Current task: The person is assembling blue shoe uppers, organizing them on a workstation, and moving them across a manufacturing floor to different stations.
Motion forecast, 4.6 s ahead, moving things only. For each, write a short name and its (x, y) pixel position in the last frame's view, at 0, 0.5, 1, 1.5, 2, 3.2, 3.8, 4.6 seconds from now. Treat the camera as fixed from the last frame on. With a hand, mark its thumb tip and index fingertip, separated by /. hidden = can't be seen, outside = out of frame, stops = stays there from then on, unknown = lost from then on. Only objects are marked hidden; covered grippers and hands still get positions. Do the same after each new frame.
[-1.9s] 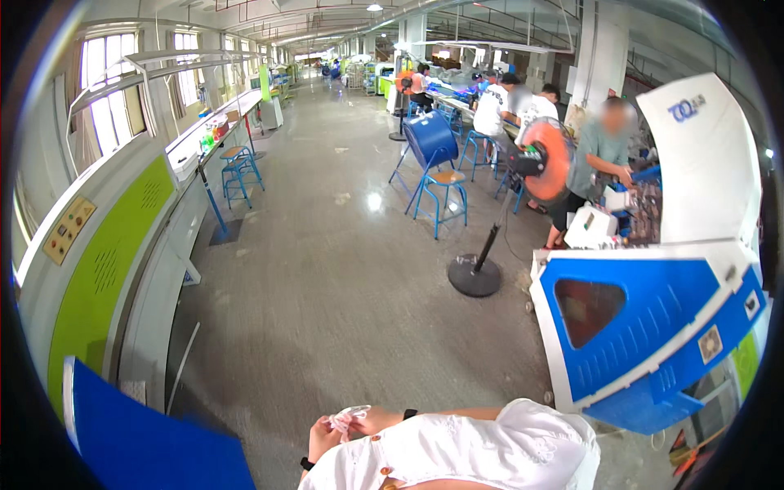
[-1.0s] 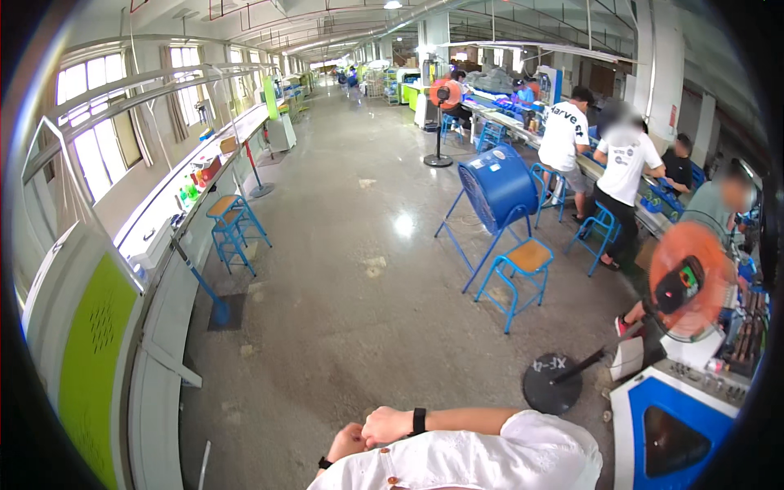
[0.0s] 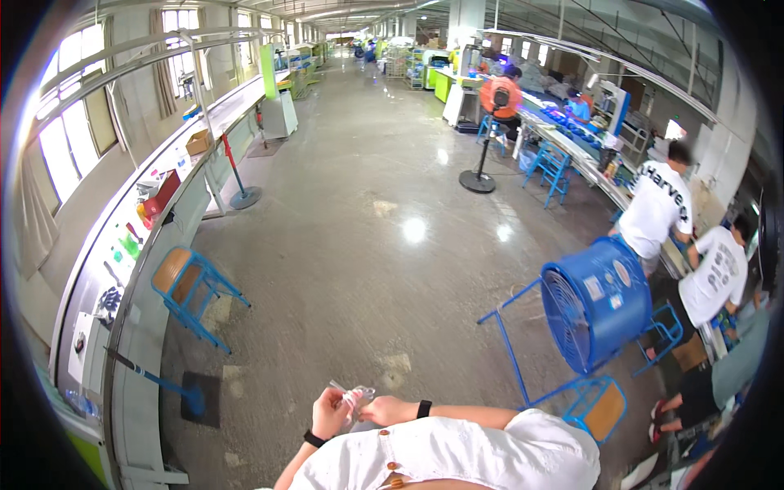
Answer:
pink and white shoelace bundle: (355, 397) (362, 242) (355, 178) (364, 131) (365, 117) (362, 89) (359, 82) hidden
left hand: (349, 401)/(347, 398) (354, 236)/(354, 238) (352, 178)/(352, 179) (362, 127)/(363, 127) (366, 118)/(364, 121) (360, 88)/(360, 90) (358, 82)/(357, 83) (370, 77)/(370, 78)
right hand: (363, 416)/(363, 414) (368, 240)/(368, 241) (356, 175)/(355, 178) (365, 134)/(365, 137) (365, 115)/(367, 117) (361, 89)/(361, 90) (360, 82)/(360, 84) (370, 73)/(371, 73)

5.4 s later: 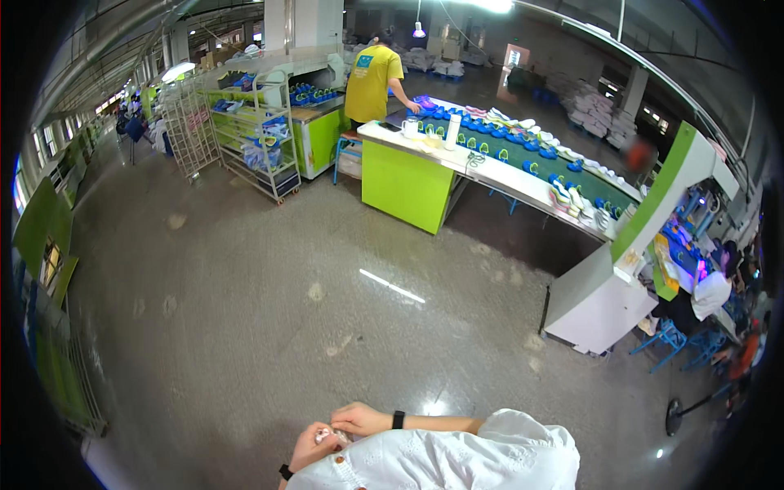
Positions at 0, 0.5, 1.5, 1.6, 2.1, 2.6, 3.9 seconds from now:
pink and white shoelace bundle: (328, 436) (240, 313) (201, 169) (200, 169) hidden hidden (238, 118)
left hand: (337, 437)/(332, 436) (242, 309)/(238, 311) (198, 174)/(201, 175) (196, 174)/(199, 175) (204, 137)/(206, 138) (222, 110)/(224, 110) (244, 86)/(248, 78)
right hand: (335, 426)/(339, 427) (236, 309)/(237, 316) (199, 173)/(201, 173) (198, 173)/(200, 173) (206, 141)/(207, 143) (225, 122)/(226, 124) (238, 118)/(238, 118)

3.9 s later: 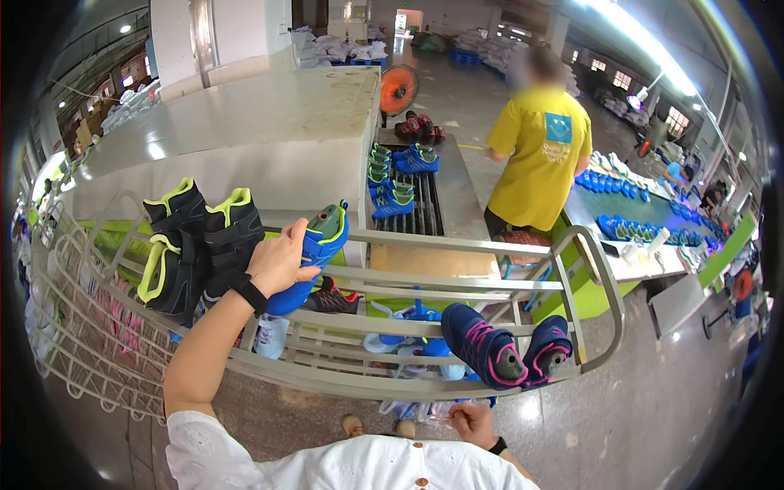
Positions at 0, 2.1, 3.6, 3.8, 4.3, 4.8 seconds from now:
pink and white shoelace bundle: (454, 418) (576, 361) (556, 366) (550, 370) (543, 390) (546, 377)
blue sneaker with lime trim: (311, 255) (305, 256) (317, 252) (317, 252) (352, 270) (377, 283)
right hand: (455, 417)/(452, 414) (584, 364)/(588, 349) (568, 364)/(563, 362) (563, 368)/(556, 366) (558, 379)/(556, 377) (562, 367)/(556, 369)

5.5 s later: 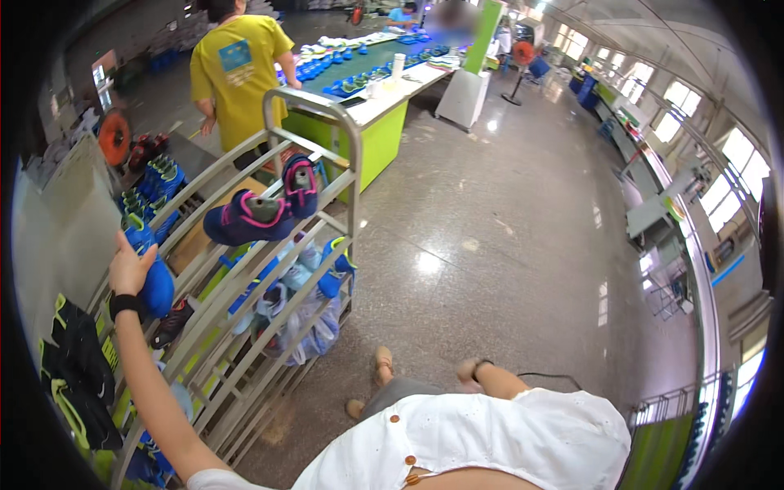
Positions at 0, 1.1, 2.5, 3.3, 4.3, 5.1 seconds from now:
pink and white shoelace bundle: hidden (573, 340) (653, 333) (682, 393) (696, 414) (705, 399)
blue sneaker with lime trim: (147, 263) (226, 262) stops
left hand: (154, 241)/(124, 223) (575, 363)/(569, 364) (653, 338)/(649, 340) (681, 395)/(678, 396) (696, 415)/(694, 417) (705, 402)/(702, 404)
right hand: (461, 375)/(463, 372) (577, 344)/(580, 340) (650, 341)/(653, 342) (682, 395)/(682, 397) (695, 418)/(693, 420) (706, 405)/(705, 406)

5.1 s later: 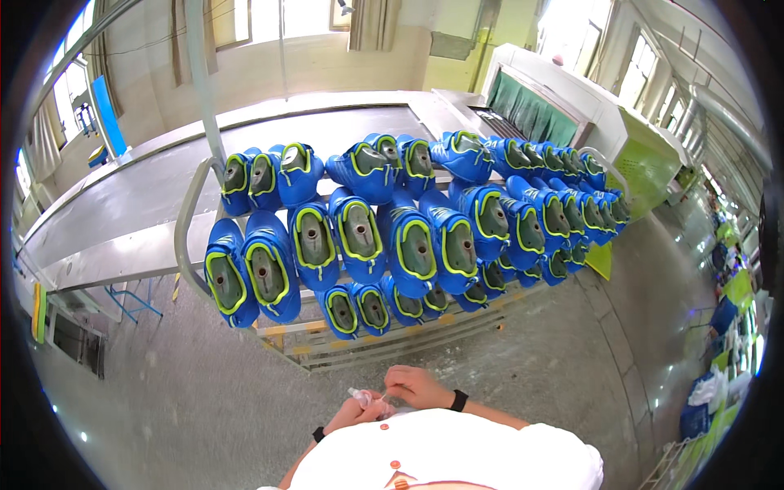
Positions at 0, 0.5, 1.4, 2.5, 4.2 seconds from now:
pink and white shoelace bundle: (366, 398) (375, 415) (383, 487) hidden hidden
left hand: (382, 404)/(388, 410) (383, 414)/(380, 402) (391, 477)/(378, 469) unknown
right hand: (389, 391)/(394, 387) (389, 398)/(392, 396) (369, 481)/(376, 478) unknown

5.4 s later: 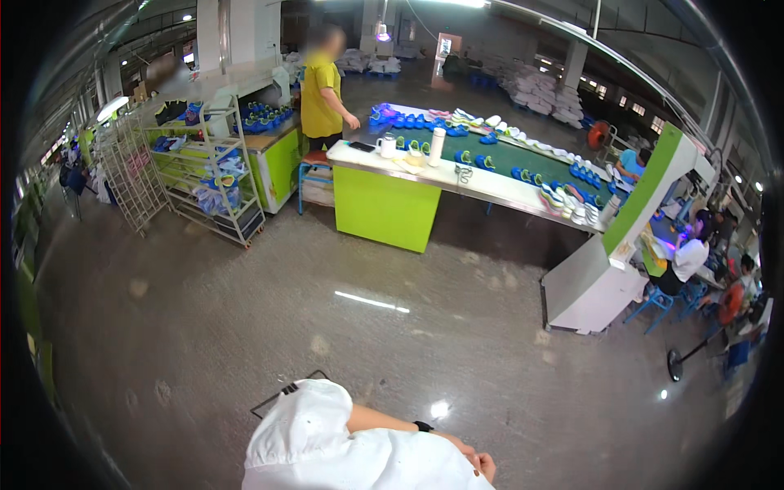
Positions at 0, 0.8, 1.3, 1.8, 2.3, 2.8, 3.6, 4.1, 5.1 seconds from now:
pink and white shoelace bundle: hidden (629, 478) (655, 477) (680, 473) hidden hidden hidden hidden hidden
left hand: (466, 461)/(469, 464) (632, 481)/(629, 479) (660, 475)/(657, 475) unknown
right hand: (474, 454)/(471, 463) (629, 481)/(625, 483) (657, 470)/(654, 474) (677, 471)/(676, 472) unknown

